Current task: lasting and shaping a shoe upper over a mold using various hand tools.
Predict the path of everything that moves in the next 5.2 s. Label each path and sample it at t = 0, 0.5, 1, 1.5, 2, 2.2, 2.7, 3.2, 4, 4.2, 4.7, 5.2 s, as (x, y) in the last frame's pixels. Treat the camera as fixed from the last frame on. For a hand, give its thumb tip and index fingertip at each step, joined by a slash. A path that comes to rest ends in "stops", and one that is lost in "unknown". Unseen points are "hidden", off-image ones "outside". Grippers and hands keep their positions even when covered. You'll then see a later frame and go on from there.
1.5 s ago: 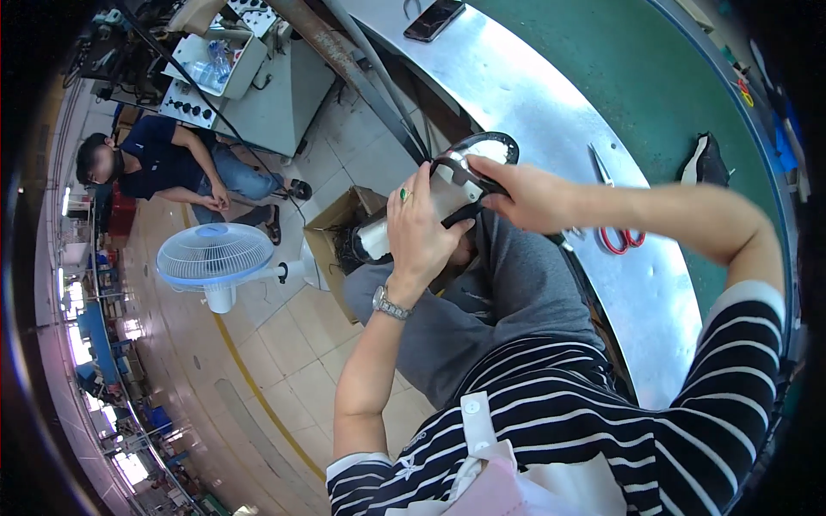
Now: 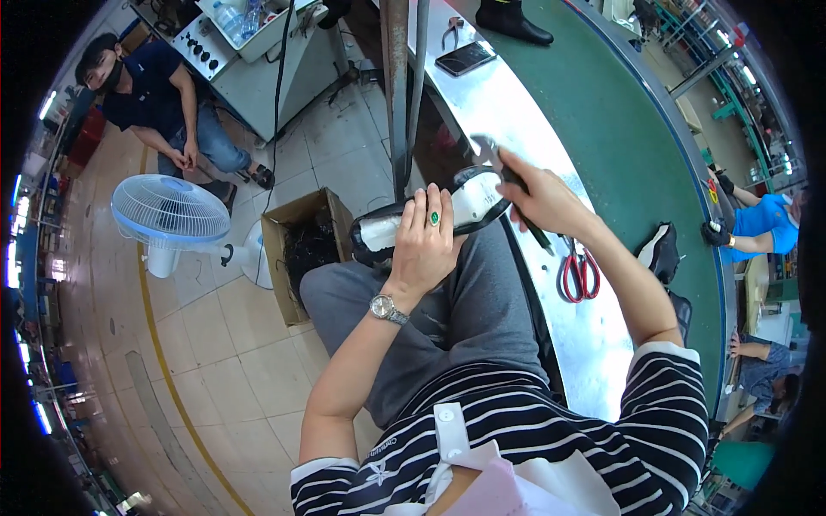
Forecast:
black shoe with white insole on last: (454, 209) (458, 210) (407, 226) (402, 225) (443, 206) (440, 204) (432, 209) (413, 210) (402, 211) (422, 213) (387, 301) (395, 303)
green-handled lasting pliers: (511, 187) (500, 193) (488, 190) (468, 174) (461, 173) (453, 183) (439, 197) (421, 207) (403, 203) (436, 219) (457, 293) (416, 310)
left hand: (458, 236)/(444, 192) (461, 235)/(445, 194) (464, 230)/(448, 188) (460, 227)/(444, 189) (436, 228)/(418, 189) (433, 229)/(417, 193) (444, 235)/(416, 192) (416, 238)/(390, 202) (406, 246)/(337, 192) (403, 250)/(351, 186) (385, 315)/(353, 276) (371, 323)/(369, 318)
right hand: (502, 191)/(497, 155) (496, 201)/(488, 166) (489, 201)/(475, 160) (477, 196)/(464, 146) (467, 205)/(449, 152) (465, 208)/(437, 159) (456, 207)/(434, 159) (431, 224)/(409, 166) (413, 227)/(378, 169) (437, 226)/(399, 174) (459, 311)/(442, 256) (440, 326)/(395, 293)

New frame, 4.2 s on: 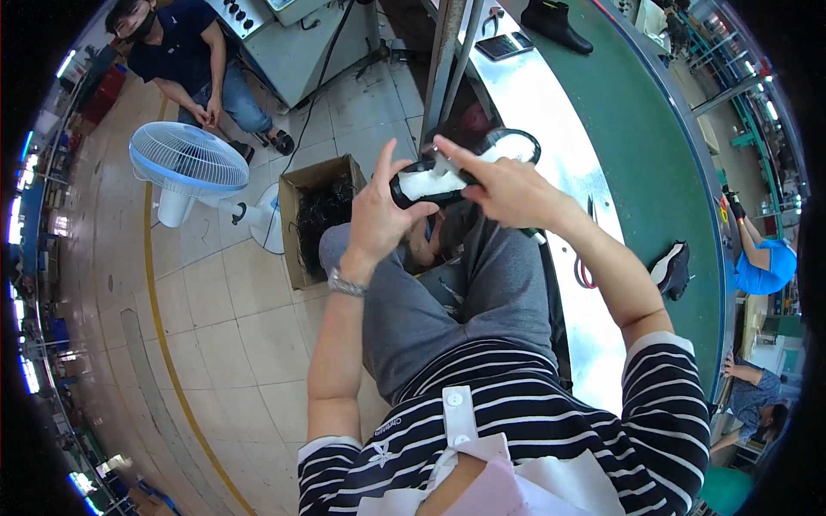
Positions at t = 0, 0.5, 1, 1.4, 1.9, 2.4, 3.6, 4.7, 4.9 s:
black shoe with white insole on last: (457, 174) (412, 258) (420, 262) (426, 251) (429, 258) (425, 268) (425, 258) (424, 252) (423, 250)
green-handled lasting pliers: (471, 181) (485, 255) (446, 266) (455, 270) (454, 258) (415, 199) (469, 285) (407, 279) (418, 270)
left hand: (434, 210)/(390, 139) (411, 271)/(378, 231) (393, 280)/(389, 276) (419, 280)/(408, 258) (417, 240)/(415, 218) (416, 245)/(413, 218) (385, 272)/(429, 255) (434, 304)/(430, 272) (431, 299)/(427, 267)
right hand: (471, 188)/(441, 132) (486, 273)/(473, 218) (469, 284)/(425, 247) (475, 283)/(430, 254) (485, 262)/(428, 241) (440, 219)/(395, 187) (487, 286)/(421, 312) (452, 274)/(378, 281) (457, 264)/(382, 263)

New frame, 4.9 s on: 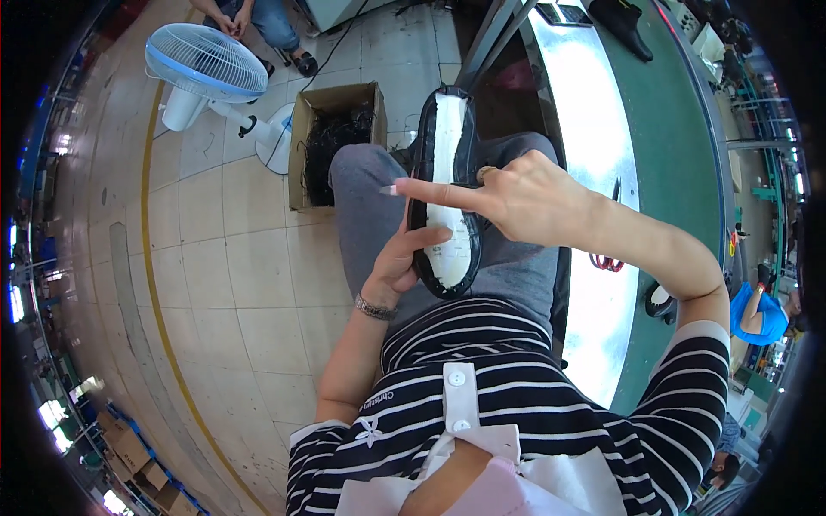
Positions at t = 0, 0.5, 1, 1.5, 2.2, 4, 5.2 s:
black shoe with white insole on last: (447, 181) (445, 191) (448, 191) (445, 189) (462, 194) (473, 288) (666, 212)
green-handled lasting pliers: (445, 193) (458, 205) (451, 245) (454, 301) (545, 138) (587, 223) (603, 212)
left hand: (445, 233)/(445, 201) (433, 233)/(442, 206) (442, 255)/(424, 217) (455, 280)/(453, 251) (478, 202)/(458, 162) (455, 195)/(488, 243) (544, 179)/(551, 189)
right hand: (487, 198)/(408, 176) (473, 220)/(418, 172) (471, 252)/(401, 251) (470, 303)/(413, 317) (526, 175)/(538, 107) (586, 229)/(590, 230) (665, 231)/(662, 231)

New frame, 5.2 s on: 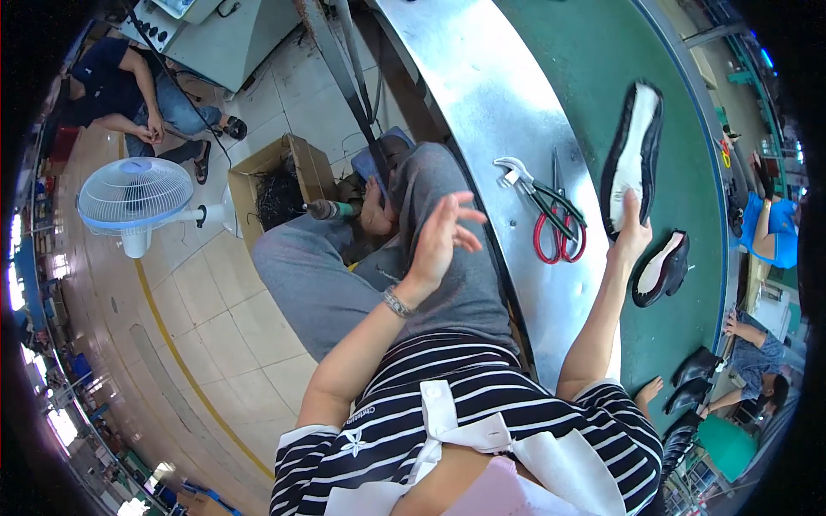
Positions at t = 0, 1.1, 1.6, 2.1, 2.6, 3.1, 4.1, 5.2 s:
black shoe with white insole on last: (632, 161) (646, 169) (637, 190) stops
green-handled lasting pliers: (537, 192) (537, 192) (537, 192) (537, 192) (537, 192) (537, 192) (534, 190) (351, 218)
black ankle boot on last: hidden hidden outside outside outside (523, 103) (311, 297) (333, 270)
left hand: (446, 200)/(469, 198) (460, 217)/(485, 228) (464, 224)/(486, 235) (464, 225)/(489, 235) (470, 216)/(491, 223) (475, 222)/(437, 80) (301, 302)/(306, 283) (295, 204)/(298, 182)
right hand: (631, 192)/(630, 189) (638, 196)/(649, 199) outside outside outside outside (534, 198)/(543, 173) (331, 235)/(327, 193)

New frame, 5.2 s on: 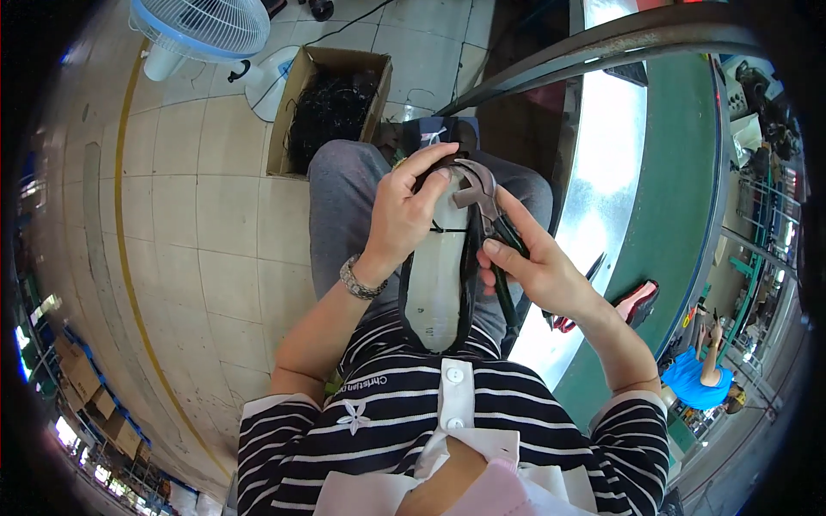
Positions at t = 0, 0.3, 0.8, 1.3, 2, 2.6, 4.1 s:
green-handled lasting pliers: (496, 232) (491, 232) (511, 225) (529, 185) (576, 234) (580, 252) (580, 252)
black ankle boot on last: (439, 255) (441, 252) (442, 252) (446, 253) (445, 259) (444, 264) (486, 310)
left hand: (444, 174)/(453, 153) (445, 173)/(454, 150) (451, 169)/(454, 153) (451, 171)/(455, 143) (400, 213)/(398, 163) (430, 223)/(427, 212) (322, 265)/(299, 232)
right hand: (489, 245)/(483, 192) (484, 252)/(492, 193) (518, 255)/(508, 188) (507, 210)/(551, 142) (563, 240)/(593, 212) (558, 311)/(574, 308) (561, 317)/(574, 314)

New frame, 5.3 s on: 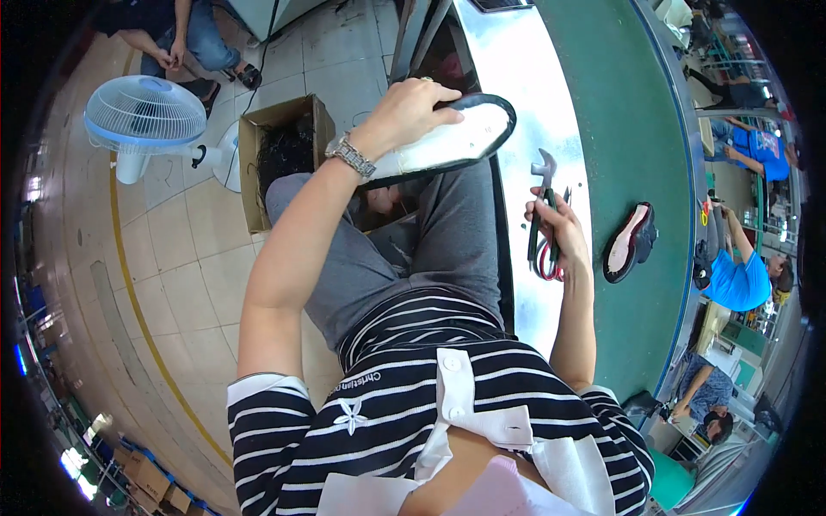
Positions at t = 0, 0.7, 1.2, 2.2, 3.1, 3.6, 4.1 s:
green-handled lasting pliers: (542, 200) (503, 184) (523, 170) (489, 156) (463, 153) (447, 146) (426, 150)
black ankle boot on last: (432, 142) (429, 163) (419, 164) (416, 162) (418, 155) (433, 150) (427, 149)
left hand: (459, 116)/(453, 96) (449, 195)/(449, 115) (445, 193)/(451, 143) (452, 183)/(455, 141) (436, 165)/(431, 126) (421, 176)/(420, 137) (409, 175)/(398, 132)
right hand: (538, 201)/(532, 189) (495, 192)/(490, 156) (521, 180)/(520, 135) (499, 172)/(490, 113) (486, 174)/(472, 112) (467, 177)/(452, 112) (453, 171)/(434, 109)

